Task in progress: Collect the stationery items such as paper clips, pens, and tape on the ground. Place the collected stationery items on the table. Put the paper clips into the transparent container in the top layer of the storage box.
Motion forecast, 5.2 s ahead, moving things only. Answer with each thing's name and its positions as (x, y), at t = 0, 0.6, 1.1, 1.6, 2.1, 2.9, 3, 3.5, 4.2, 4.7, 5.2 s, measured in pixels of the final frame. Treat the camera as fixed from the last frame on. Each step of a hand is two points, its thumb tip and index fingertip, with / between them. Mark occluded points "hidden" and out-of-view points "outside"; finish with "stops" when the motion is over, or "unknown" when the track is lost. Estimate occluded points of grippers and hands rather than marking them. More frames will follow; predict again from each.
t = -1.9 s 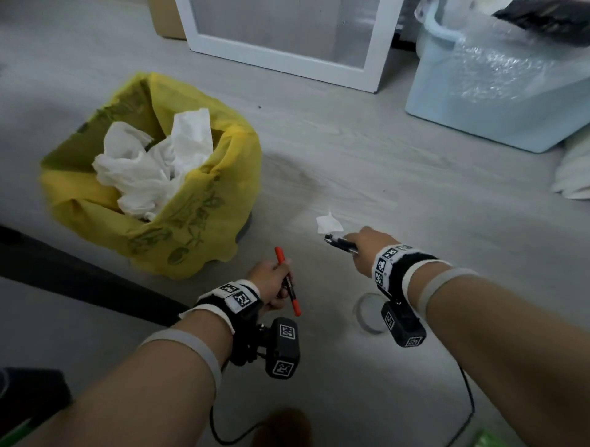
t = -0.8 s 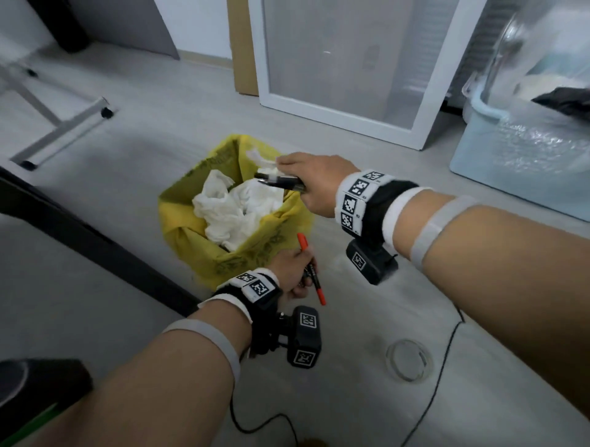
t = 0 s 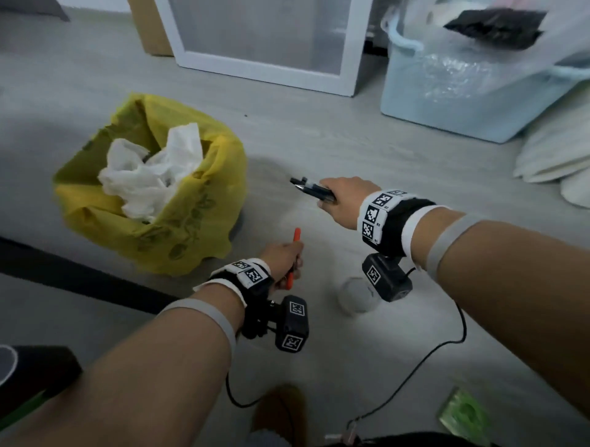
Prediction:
red marker pen: (293, 258) (350, 291) (376, 323) (477, 345) hidden hidden hidden hidden hidden hidden hidden
bunch of black pens: (314, 190) (450, 361) (458, 406) outside hidden hidden hidden hidden hidden hidden hidden
roll of clear tape: (358, 296) (358, 296) (390, 324) (491, 321) hidden hidden hidden hidden hidden hidden hidden
green chewing gum pack: (465, 416) (465, 416) (465, 429) outside hidden hidden hidden hidden hidden hidden hidden
left hand: (301, 245)/(299, 256) (352, 302)/(343, 310) (381, 325)/(377, 337) (476, 330)/(478, 355) unknown
right hand: (319, 202)/(325, 201) (440, 395)/(459, 370) outside/(483, 416) outside unknown

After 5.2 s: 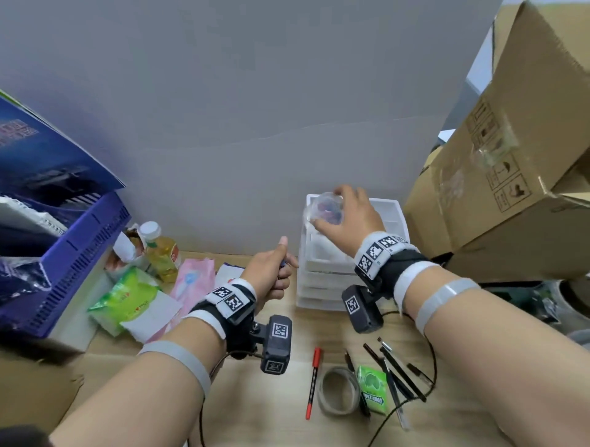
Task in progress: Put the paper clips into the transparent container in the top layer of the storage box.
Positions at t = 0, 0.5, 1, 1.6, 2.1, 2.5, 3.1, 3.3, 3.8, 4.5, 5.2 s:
handful of colored binder clips: (283, 265) (261, 311) (226, 365) (228, 376) (228, 316) (258, 312) (277, 316) (273, 311) (235, 342) hidden hidden
small clear plastic jar: (325, 211) (284, 271) (242, 328) (248, 339) (272, 327) (274, 330) (278, 316) (275, 310) (237, 343) (253, 317) (272, 285)
round clear jar lid: (328, 206) (288, 265) (290, 317) (277, 363) (277, 363) (277, 363) (277, 363) (277, 363) (272, 360) (253, 311) (272, 282)
left hand: (285, 236)/(297, 266) (266, 255)/(278, 293) (224, 314)/(251, 348) (222, 323)/(255, 355) (228, 294)/(232, 306) (250, 286)/(265, 295) (255, 277)/(258, 278) (262, 291)/(272, 297) (235, 329)/(239, 328) (244, 309)/(254, 311) (266, 280)/(272, 273)
right hand: (313, 220)/(334, 196) (273, 285)/(287, 253) (275, 345)/(282, 306) (251, 361)/(263, 320) (262, 354)/(270, 317) (259, 358)/(273, 320) (267, 341)/(281, 306) (265, 335)/(279, 301) (270, 382)/(270, 333) (250, 329)/(260, 310) (260, 300)/(281, 275)

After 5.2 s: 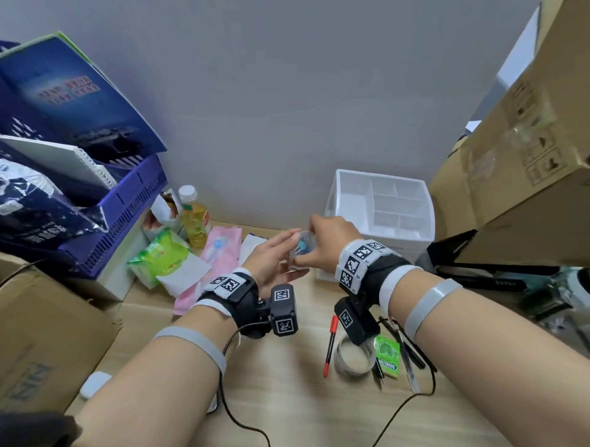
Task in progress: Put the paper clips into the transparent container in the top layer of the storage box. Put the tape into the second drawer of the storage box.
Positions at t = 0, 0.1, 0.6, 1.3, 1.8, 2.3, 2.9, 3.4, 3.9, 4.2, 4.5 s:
roll of clear tape: (355, 357) (355, 357) (355, 357) (355, 357) (355, 357) (353, 356) (339, 310) (367, 291) (319, 255) (328, 235) (350, 237)
small clear plastic jar: (302, 247) (309, 244) (362, 183) (353, 197) stops
round clear jar lid: (305, 241) (312, 239) (364, 179) (354, 190) stops
slim black utility knife: hidden hidden hidden hidden hidden hidden hidden hidden (332, 285) (341, 271) (359, 274)
clear plastic drawer: (371, 253) (371, 253) (371, 253) (371, 253) (371, 253) (371, 253) (371, 253) (371, 253) (371, 253) (381, 267) (390, 277)
left hand: (300, 239)/(304, 235) (305, 234)/(309, 231) (310, 206)/(319, 202) (344, 257)/(337, 261) (367, 248)/(362, 267) (350, 341)/(352, 341) (334, 310)/(340, 305) (367, 300)/(377, 292) (312, 262)/(323, 255) (323, 247)/(333, 238) (344, 243)/(349, 239)
right hand: (294, 256)/(313, 236) (300, 250)/(320, 233) (351, 191)/(370, 168) (379, 208)/(388, 236) (402, 323)/(399, 326) (431, 351)/(427, 348) (421, 355)/(424, 351) (374, 303)/(378, 303) (375, 248)/(365, 257) (376, 271)/(365, 282) (380, 286)/(365, 315)

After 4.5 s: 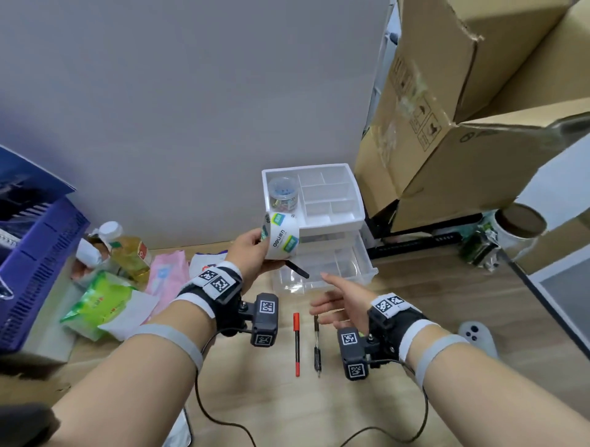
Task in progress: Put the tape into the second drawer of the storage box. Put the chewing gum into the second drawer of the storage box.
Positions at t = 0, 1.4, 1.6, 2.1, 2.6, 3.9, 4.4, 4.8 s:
roll of clear tape: (281, 235) (326, 247) (331, 247) (326, 255) (324, 246) hidden hidden hidden
slim black utility knife: (297, 269) (285, 273) (283, 259) (283, 256) (283, 256) hidden hidden hidden
clear plastic drawer: (327, 265) (327, 265) (327, 265) (321, 264) (319, 254) (316, 241) stops
clear plastic drawer: hidden hidden hidden hidden hidden (314, 257) (323, 276) (321, 275)
left hand: (277, 242)/(282, 237) (300, 237)/(298, 249) (289, 245)/(270, 251) (306, 288)/(275, 241) (298, 272)/(264, 225) (285, 236)/(268, 230) (289, 257)/(270, 257) (293, 289)/(278, 287)
right hand: (320, 275)/(313, 306) (336, 242)/(336, 250) (341, 246)/(345, 253) (350, 250)/(344, 257) (361, 241)/(367, 235) (316, 254)/(314, 259) (330, 288)/(325, 299) (347, 355)/(339, 318)

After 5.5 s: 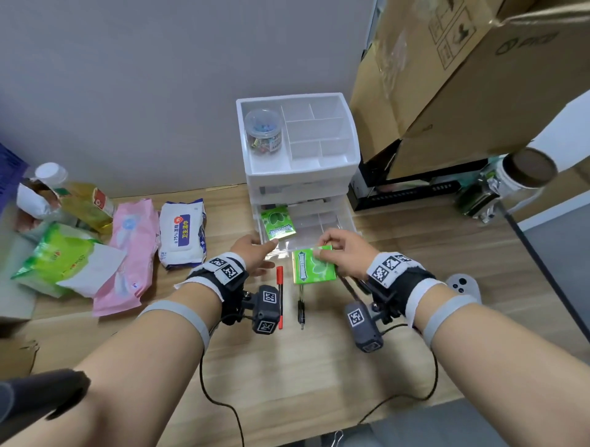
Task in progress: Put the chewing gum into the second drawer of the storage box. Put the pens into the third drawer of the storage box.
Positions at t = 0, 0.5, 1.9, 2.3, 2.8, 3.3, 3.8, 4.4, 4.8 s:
red marker pen: (280, 298) (280, 298) (280, 298) (280, 298) (280, 298) (280, 298) (280, 298) (280, 287) (290, 284)
bunch of black pens: (351, 289) (351, 289) (351, 289) (351, 289) (351, 289) (351, 289) (351, 289) (353, 264) (383, 276)
black click pen: (301, 304) (301, 304) (301, 304) (301, 304) (301, 304) (301, 304) (301, 304) (301, 304) (299, 284)
green chewing gum pack: (313, 265) (305, 217) hidden hidden hidden hidden hidden hidden hidden
clear plastic drawer: (305, 227) (300, 228) (298, 209) stops
clear plastic drawer: (288, 206) (288, 206) (288, 206) (298, 204) (301, 222) (304, 236) (298, 233) stops
left hand: (279, 240)/(263, 242) (291, 253)/(261, 233) (275, 205)/(255, 194) (268, 209)/(255, 196) (270, 210)/(255, 201) (272, 213)/(257, 204) (265, 207)/(248, 196) (308, 289)/(266, 273) (299, 303)/(281, 291)
right hand: (313, 253)/(320, 252) (312, 227)/(316, 214) (334, 214)/(348, 191) (302, 224)/(294, 226) (306, 230)/(298, 241) (307, 244)/(303, 251) (302, 244)/(299, 256) (347, 284)/(357, 259) (366, 286)/(363, 278)

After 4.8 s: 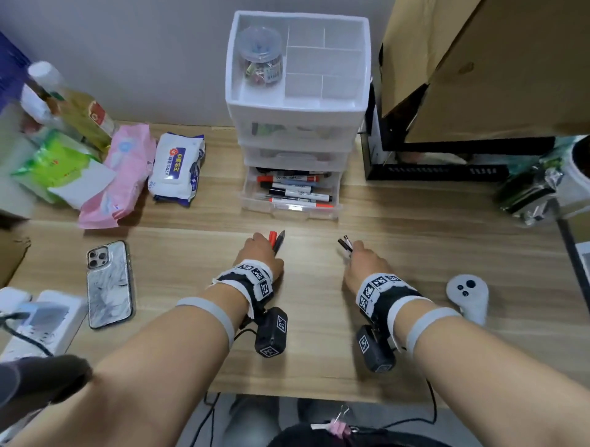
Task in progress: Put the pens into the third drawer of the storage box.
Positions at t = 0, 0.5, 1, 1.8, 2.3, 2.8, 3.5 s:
red marker pen: (272, 242) (294, 248) (280, 175) (257, 176) (263, 182) (277, 183) hidden
bunch of black pens: (347, 245) (308, 216) (282, 177) (257, 181) (266, 186) (289, 189) hidden
black click pen: (278, 243) (286, 250) (273, 171) hidden hidden hidden hidden
clear plastic drawer: (292, 194) (292, 194) (292, 194) (292, 194) (292, 194) (292, 195) (294, 178)
left hand: (276, 263)/(262, 248) (295, 248)/(291, 250) (280, 195)/(287, 199) (242, 183)/(245, 178) (252, 183)/(268, 178) (246, 192)/(236, 173) (264, 174)/(246, 147)
right hand: (354, 264)/(354, 254) (304, 227)/(303, 230) (283, 196)/(282, 192) (281, 187)/(273, 172) (278, 196)/(276, 174) (318, 203)/(341, 191) (312, 185)/(312, 183)

